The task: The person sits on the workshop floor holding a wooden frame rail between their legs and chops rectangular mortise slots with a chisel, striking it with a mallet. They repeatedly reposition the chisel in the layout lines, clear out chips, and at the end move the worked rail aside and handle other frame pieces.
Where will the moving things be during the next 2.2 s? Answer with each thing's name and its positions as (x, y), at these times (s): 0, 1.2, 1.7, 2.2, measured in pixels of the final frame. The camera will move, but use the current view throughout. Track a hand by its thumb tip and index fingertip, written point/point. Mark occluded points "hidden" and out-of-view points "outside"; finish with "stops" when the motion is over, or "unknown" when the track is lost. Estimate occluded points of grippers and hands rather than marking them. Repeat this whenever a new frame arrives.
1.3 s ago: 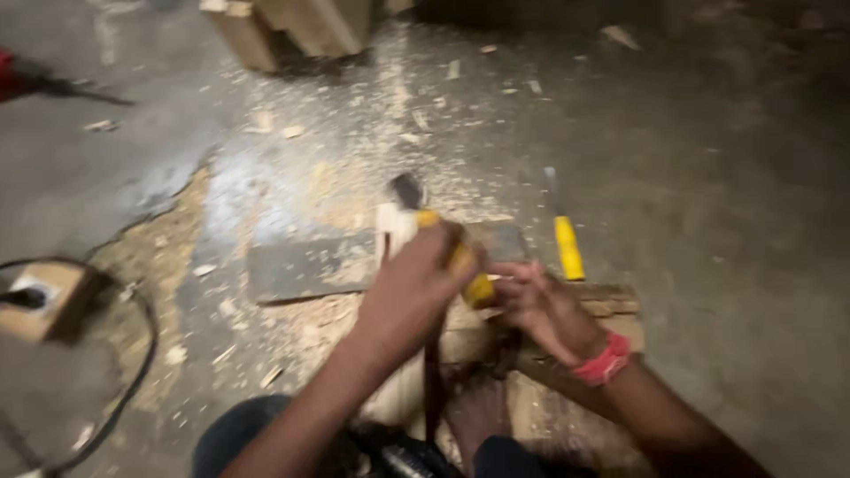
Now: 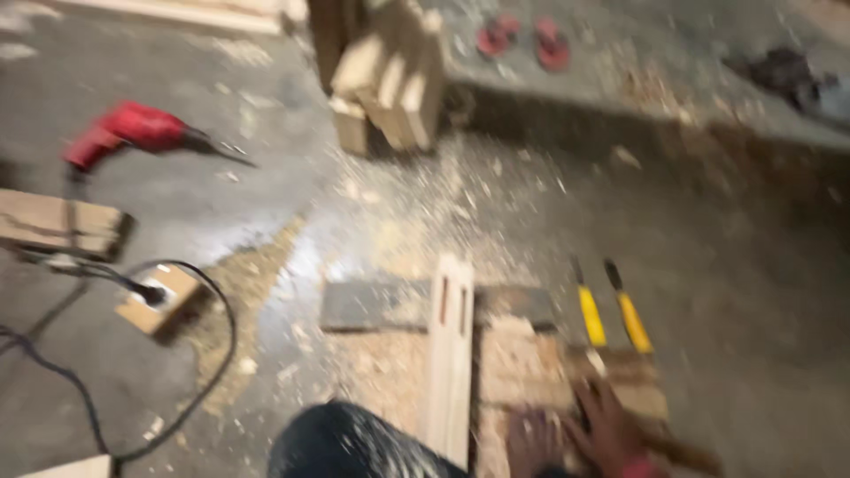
left hand: (381, 411)/(383, 395) outside outside outside
right hand: (566, 409)/(579, 374) (527, 245)/(525, 212) (472, 373)/(412, 360) unknown

